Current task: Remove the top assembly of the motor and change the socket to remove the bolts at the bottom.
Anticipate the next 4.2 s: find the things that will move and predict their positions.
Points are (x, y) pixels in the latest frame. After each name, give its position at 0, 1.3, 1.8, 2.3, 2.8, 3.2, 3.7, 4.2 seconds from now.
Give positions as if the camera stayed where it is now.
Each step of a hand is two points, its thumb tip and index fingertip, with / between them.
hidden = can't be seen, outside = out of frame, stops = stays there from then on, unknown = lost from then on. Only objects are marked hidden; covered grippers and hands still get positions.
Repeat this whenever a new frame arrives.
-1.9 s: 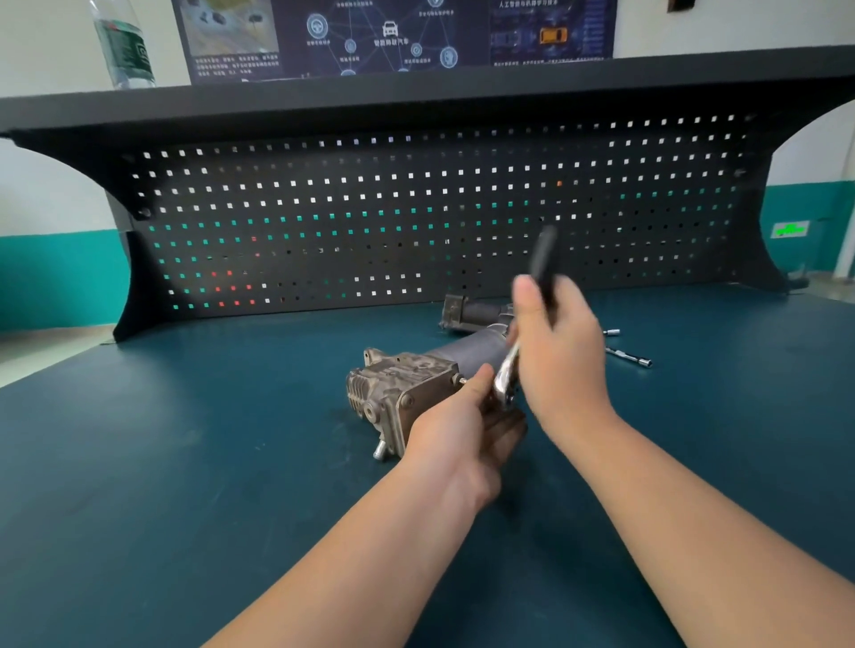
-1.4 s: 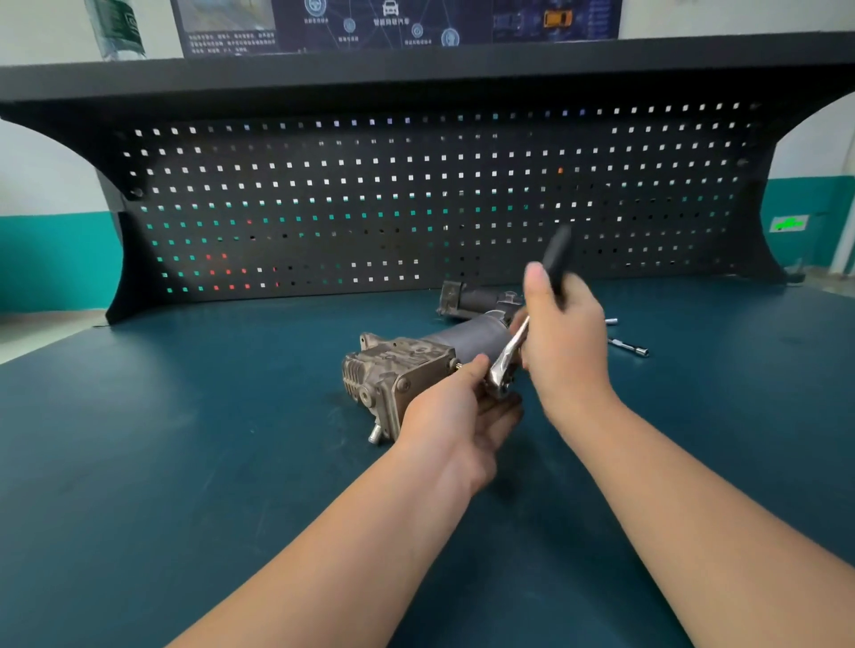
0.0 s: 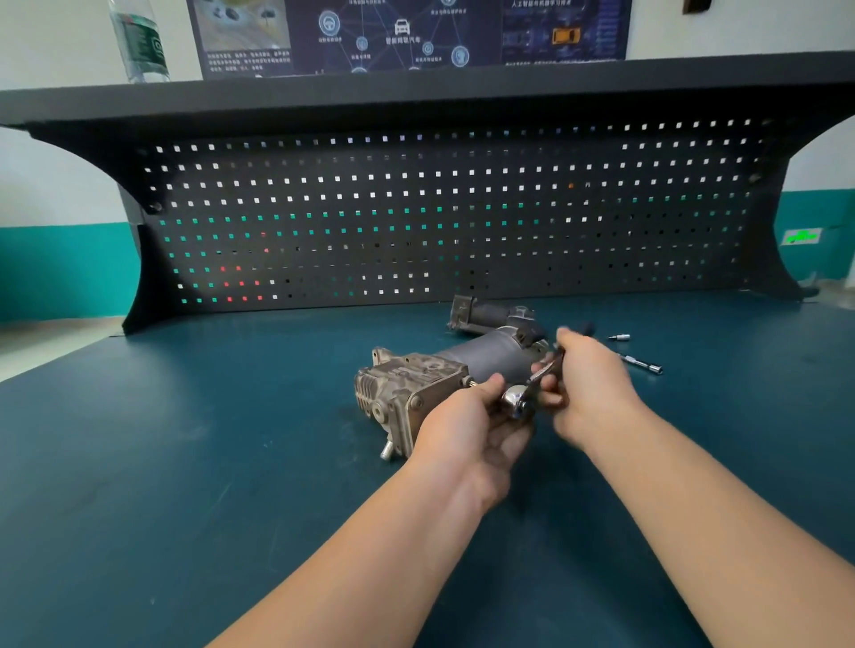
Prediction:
ratchet wrench with black handle: (548, 370) (523, 328) (528, 327) (531, 325) (522, 321) (550, 370) (543, 346) (546, 355)
left hand: (511, 384)/(524, 388) (508, 376)/(524, 383) (509, 373)/(529, 388) (507, 372)/(524, 383) (509, 376)/(531, 384) (510, 380)/(526, 391) (504, 382)/(522, 386) (477, 372)/(491, 378)
right hand: (559, 326)/(549, 348) (510, 288)/(513, 315) (513, 285)/(517, 317) (520, 280)/(524, 318) (504, 286)/(513, 316) (561, 326)/(545, 348) (554, 294)/(539, 321) (558, 308)/(540, 334)

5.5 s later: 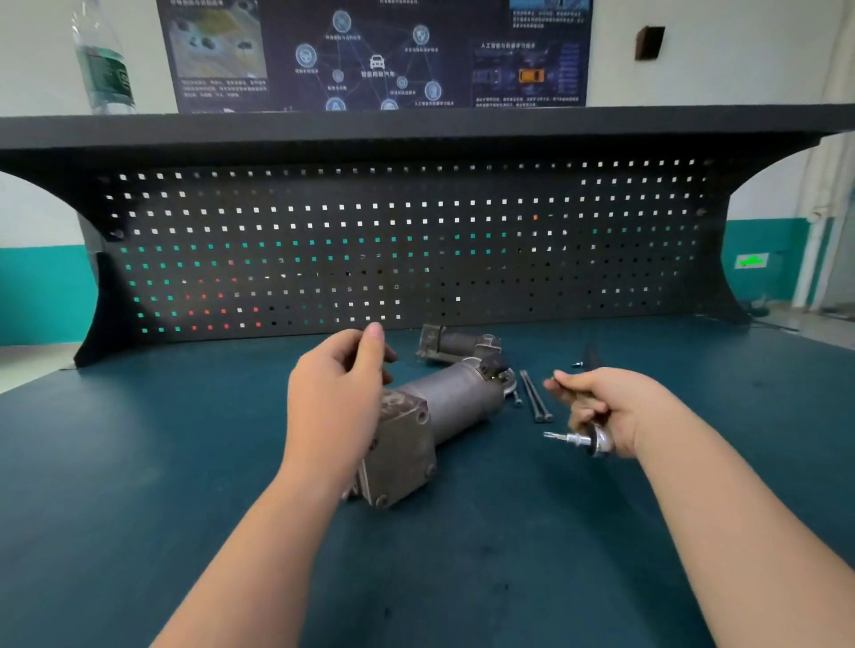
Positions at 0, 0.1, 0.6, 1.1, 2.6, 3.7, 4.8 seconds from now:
ratchet wrench with black handle: (596, 408) (622, 417) (610, 426) (567, 369) (496, 370) (500, 418) (493, 431)
gray cylindrical motor with cast metal housing: (422, 417) (422, 417) (430, 414) (432, 416) (420, 431) (402, 434) (405, 424)
left hand: (374, 323)/(392, 363) (372, 345)/(385, 366) (385, 383)/(421, 392) (384, 390)/(427, 387) (476, 443)/(511, 448) (454, 453)/(475, 462) (446, 449)/(469, 461)
right hand: (550, 378)/(555, 385) (583, 402)/(590, 400) (586, 412)/(575, 411) (558, 314)/(545, 343) (489, 312)/(480, 356) (503, 363)/(505, 399) (496, 390)/(492, 407)

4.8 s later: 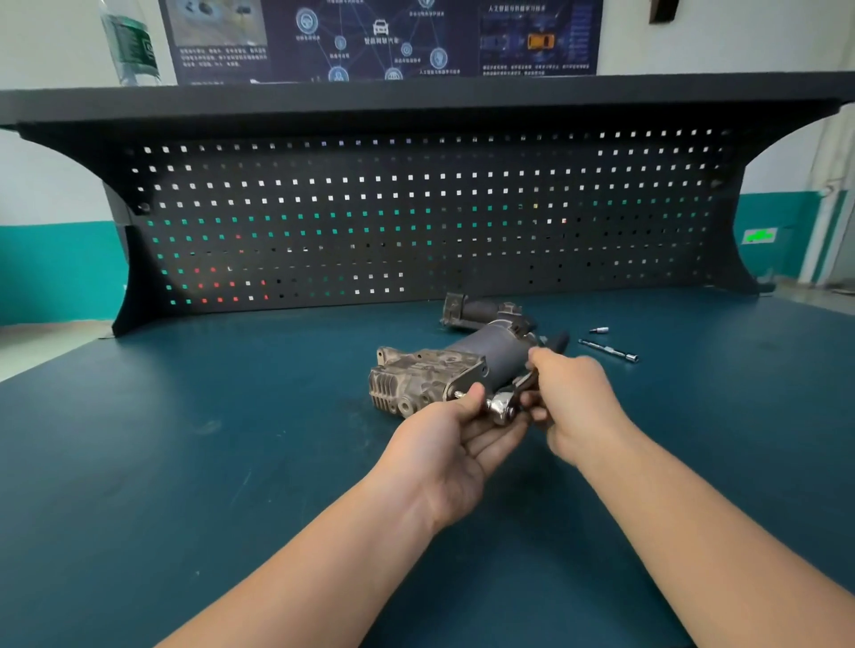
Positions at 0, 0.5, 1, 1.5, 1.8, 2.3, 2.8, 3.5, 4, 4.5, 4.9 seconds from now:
ratchet wrench with black handle: (529, 379) (526, 382) (527, 345) (523, 350) (483, 339) (488, 327) (503, 351) (502, 330) (500, 335) (472, 312) (490, 314)
gray cylindrical motor with cast metal housing: (454, 370) (453, 369) (456, 369) (459, 376) (426, 383) (426, 361) (426, 358) (421, 363) stops
short silver bolt: hidden hidden (452, 393) (439, 402) (411, 411) (429, 381) (440, 380) (442, 380) (438, 377) stops
left hand: (492, 390)/(513, 401) (493, 389)/(511, 399) (451, 412)/(434, 342) (463, 458)/(459, 352) (439, 475)/(430, 357) (451, 435)/(430, 339) (465, 404)/(474, 399) (480, 376)/(495, 375) (473, 374)/(489, 376) (471, 364)/(486, 367) (465, 363)/(479, 366)
right hand: (531, 343)/(528, 358) (524, 356)/(525, 363) (518, 315)/(514, 321) (516, 325)/(508, 332) (468, 316)/(471, 337) (479, 303)/(480, 323) (490, 332)/(492, 345) (488, 305)/(496, 321) (490, 310)/(497, 323) (452, 306)/(461, 314) (470, 291)/(476, 301)

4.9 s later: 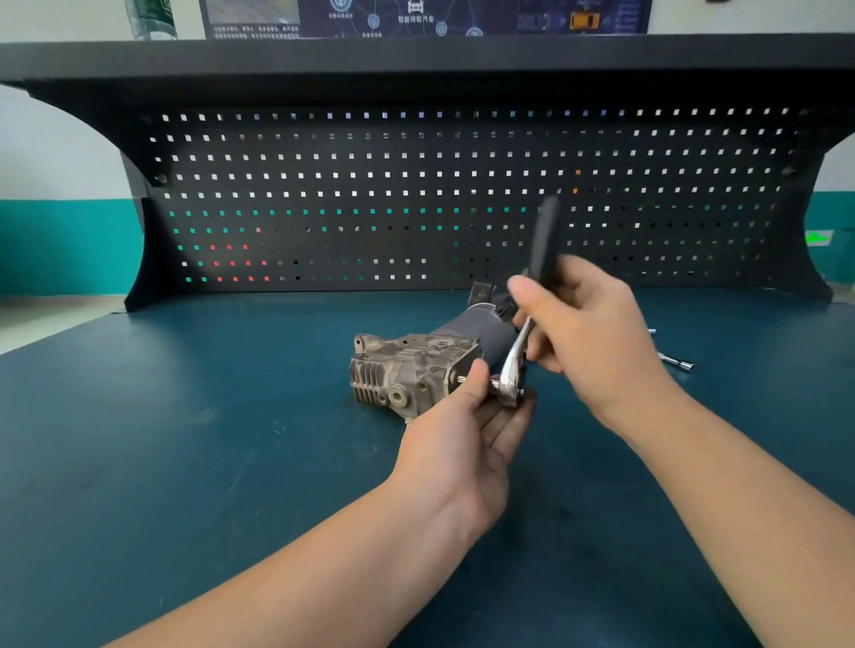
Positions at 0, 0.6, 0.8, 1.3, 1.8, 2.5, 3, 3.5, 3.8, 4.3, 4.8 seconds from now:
ratchet wrench with black handle: (532, 307) (510, 305) (538, 334) (534, 319) (519, 314) (528, 361) (525, 367) (527, 365) (519, 310) (528, 313) (493, 310)
right hand: (508, 278)/(515, 290) (486, 300)/(493, 309) (540, 299)/(539, 320) (520, 288)/(524, 312) (498, 292)/(506, 310) (527, 324)/(527, 337) (526, 333)/(529, 341) (527, 334)/(531, 341) (493, 293)/(506, 305) (509, 287)/(515, 308) (463, 315)/(484, 320)

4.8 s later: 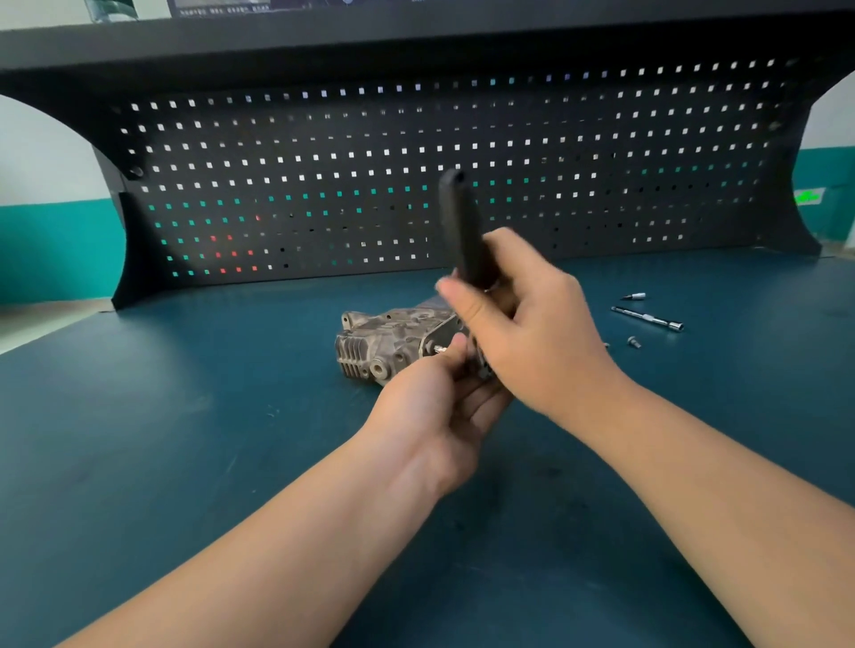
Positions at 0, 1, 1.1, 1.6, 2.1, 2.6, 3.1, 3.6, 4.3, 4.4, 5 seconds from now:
ratchet wrench with black handle: (472, 274) (487, 270) (493, 272) (508, 280) (506, 278) (502, 272) (508, 276) (511, 282) (517, 290) (477, 273) (489, 269)
right hand: (443, 281)/(464, 284) (458, 271)/(471, 279) (468, 260)/(477, 272) (490, 249)/(495, 269) (487, 254)/(491, 277) (483, 256)/(489, 281) (491, 255)/(498, 282) (497, 255)/(499, 280) (504, 264)/(504, 294) (455, 279)/(465, 289) (465, 263)/(481, 284)

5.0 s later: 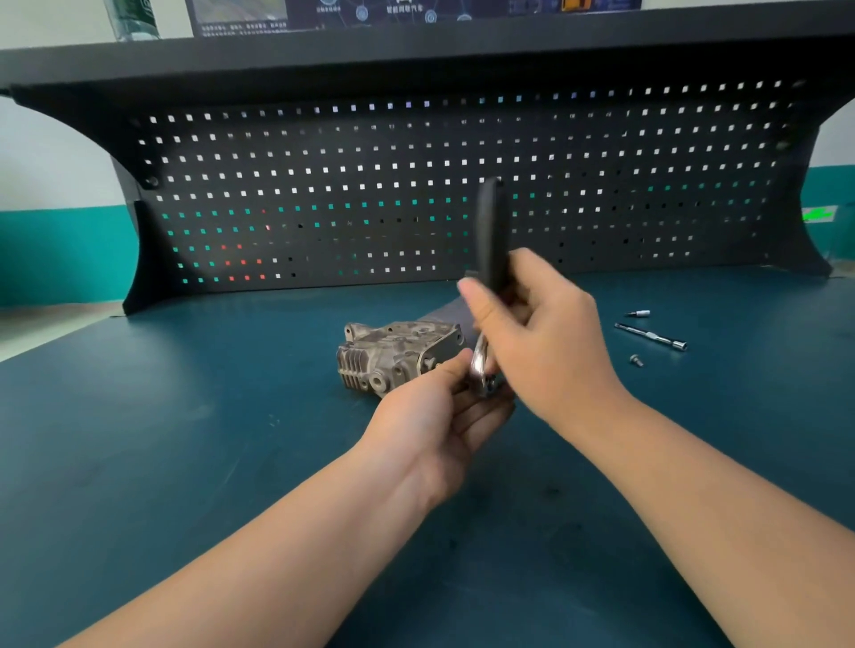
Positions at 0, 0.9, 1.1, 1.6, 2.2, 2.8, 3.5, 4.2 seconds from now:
ratchet wrench with black handle: (488, 287) (504, 284) (531, 283) (544, 267) (520, 317) (666, 359) (668, 346) (644, 361)
gray cylindrical motor with cast metal housing: (417, 347) (418, 347) (421, 338) (421, 338) (421, 338) (438, 341) (433, 344) (424, 344)
left hand: (486, 356)/(504, 364) (458, 354)/(483, 373) (477, 359)/(508, 379) (466, 329)/(499, 344) (465, 306)/(495, 341) (455, 325)/(419, 292) (439, 345)/(427, 319) (431, 350)/(376, 327)
right hand: (464, 281)/(480, 301) (486, 266)/(494, 294) (517, 251)/(521, 291) (500, 262)/(508, 273) (456, 335)/(454, 329) (634, 360)/(633, 355) (647, 313)/(642, 324) (631, 342)/(639, 347)

